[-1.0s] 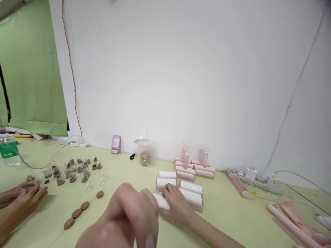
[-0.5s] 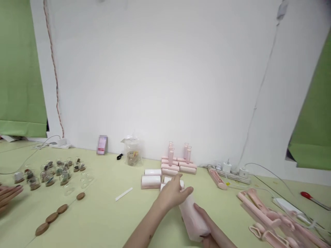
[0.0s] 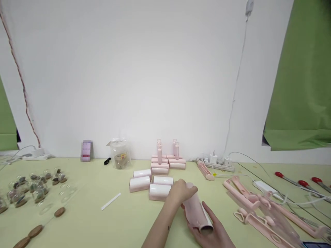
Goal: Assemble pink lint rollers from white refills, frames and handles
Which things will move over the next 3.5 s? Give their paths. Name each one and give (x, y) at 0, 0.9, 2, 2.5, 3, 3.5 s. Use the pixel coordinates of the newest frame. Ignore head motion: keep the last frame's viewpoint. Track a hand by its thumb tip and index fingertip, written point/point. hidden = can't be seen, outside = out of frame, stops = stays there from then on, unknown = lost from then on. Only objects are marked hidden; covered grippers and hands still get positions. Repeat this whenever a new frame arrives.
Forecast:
white refill roll: (200, 214) (203, 219) (191, 234) (191, 232) (195, 243) (203, 233)
translucent pink roller cover: (194, 212) (179, 225) hidden (169, 222) stops
round pink end cap: hidden (194, 224) (170, 212) (186, 242) outside outside
left hand: (194, 189)/(188, 188) (188, 231)/(183, 206) (174, 220)/(173, 199) outside/(191, 228) outside/(195, 232) (183, 224)/(182, 204)
right hand: (199, 203)/(188, 202) (202, 209)/(191, 206) unknown

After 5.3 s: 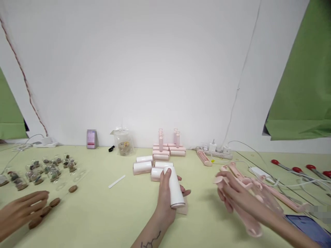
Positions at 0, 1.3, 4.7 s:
white refill roll: (174, 186) (166, 194) hidden
pink roller frame: (241, 209) (192, 216) (189, 201)
left hand: (169, 169)/(173, 172) (159, 176)/(166, 181) unknown
right hand: (220, 180)/(215, 181) (192, 221)/(186, 219) (187, 205)/(182, 196)

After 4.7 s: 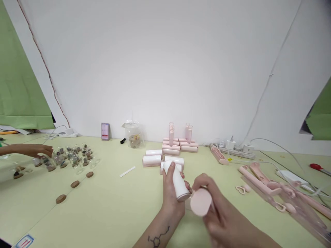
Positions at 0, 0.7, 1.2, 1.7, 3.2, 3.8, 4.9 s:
white refill roll: hidden (200, 201) (203, 219) (210, 236) (190, 212) (192, 214) (194, 217)
translucent pink roller cover: (180, 193) (180, 193) (180, 193) (180, 193) (189, 213) (188, 215) (190, 220)
pink roller frame: (202, 201) (213, 208) (220, 226) (230, 240) (190, 202) (192, 205) (193, 207)
translucent pink handle tube: hidden hidden hidden hidden hidden (209, 168) (195, 191)
right hand: (199, 204)/(193, 193) (204, 172)/(203, 174) (221, 226)/(219, 225) (225, 242)/(223, 243) (208, 151)/(209, 148) (209, 160)/(209, 158) (198, 192)/(197, 191)

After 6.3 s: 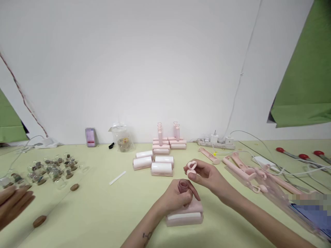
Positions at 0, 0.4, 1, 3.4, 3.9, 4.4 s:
white refill roll: (185, 217) (185, 218) (184, 217) (178, 151) stops
translucent pink roller cover: (185, 221) (185, 222) (184, 221) (178, 153) stops
pink roller frame: (186, 208) (185, 210) (184, 210) (178, 147) stops
translucent pink handle tube: (184, 191) (185, 193) (184, 192) (178, 138) stops
pink heart-loop handle cap: (191, 168) (185, 178) (185, 178) (178, 129) stops
white refill roll: (162, 167) (162, 167) (162, 167) (162, 167) (162, 169) (183, 177)
translucent pink roller cover: (162, 174) (162, 174) (162, 174) (162, 174) (160, 174) (186, 184)
right hand: (189, 173)/(190, 173) (180, 185)/(181, 181) (179, 181)/(174, 181) (176, 134)/(176, 131) (159, 176)/(152, 166) unknown

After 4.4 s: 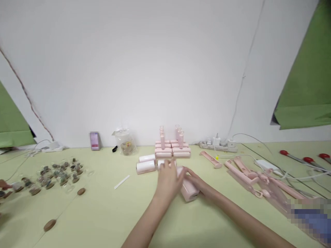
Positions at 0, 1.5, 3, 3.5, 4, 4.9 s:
white refill roll: (185, 182) (191, 193) (170, 191) (164, 173) (171, 172) (161, 177)
translucent pink roller cover: (188, 189) (167, 192) stops
round pink end cap: hidden (185, 195) hidden (175, 174) (176, 171) (163, 190)
round pink end cap: hidden (177, 185) (156, 177) (152, 173) hidden hidden
left hand: (188, 171)/(179, 163) (167, 194)/(162, 176) (155, 178)/(157, 170) (152, 167)/(155, 163) (162, 167)/(167, 164) (155, 163)/(160, 165)

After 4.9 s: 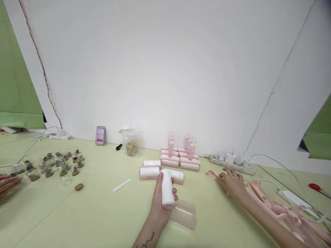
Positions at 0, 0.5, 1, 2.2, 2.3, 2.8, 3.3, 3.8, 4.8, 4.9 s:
white refill roll: (167, 189) (170, 193) (181, 201) (194, 241) (193, 238) (193, 211) (191, 224) (190, 234) (197, 244) (197, 245)
translucent pink roller cover: (184, 214) (184, 214) (184, 214) (184, 214) (184, 214) (194, 232) (200, 242) (195, 245) outside outside
pink roller frame: (218, 180) (202, 194) (191, 203) (210, 237) (208, 230) (190, 197) (191, 214) (189, 223) (197, 232) (197, 232)
round pink end cap: (169, 205) (174, 208) (185, 223) hidden hidden hidden hidden hidden hidden hidden
left hand: (162, 172)/(168, 174) (165, 177)/(168, 179) (175, 184)/(174, 177) outside/(195, 209) outside/(191, 202) (179, 233)/(172, 200) (183, 236)/(175, 203) (183, 234)/(177, 203) (184, 246)/(180, 220) (184, 247)/(180, 221)
right hand: (215, 175)/(219, 181) (202, 183)/(197, 183) (187, 188)/(186, 186) outside/(198, 241) (207, 242)/(191, 227) (186, 194)/(180, 189) (180, 212)/(175, 207) (189, 215)/(181, 197) (213, 230)/(205, 231) (209, 228)/(204, 233)

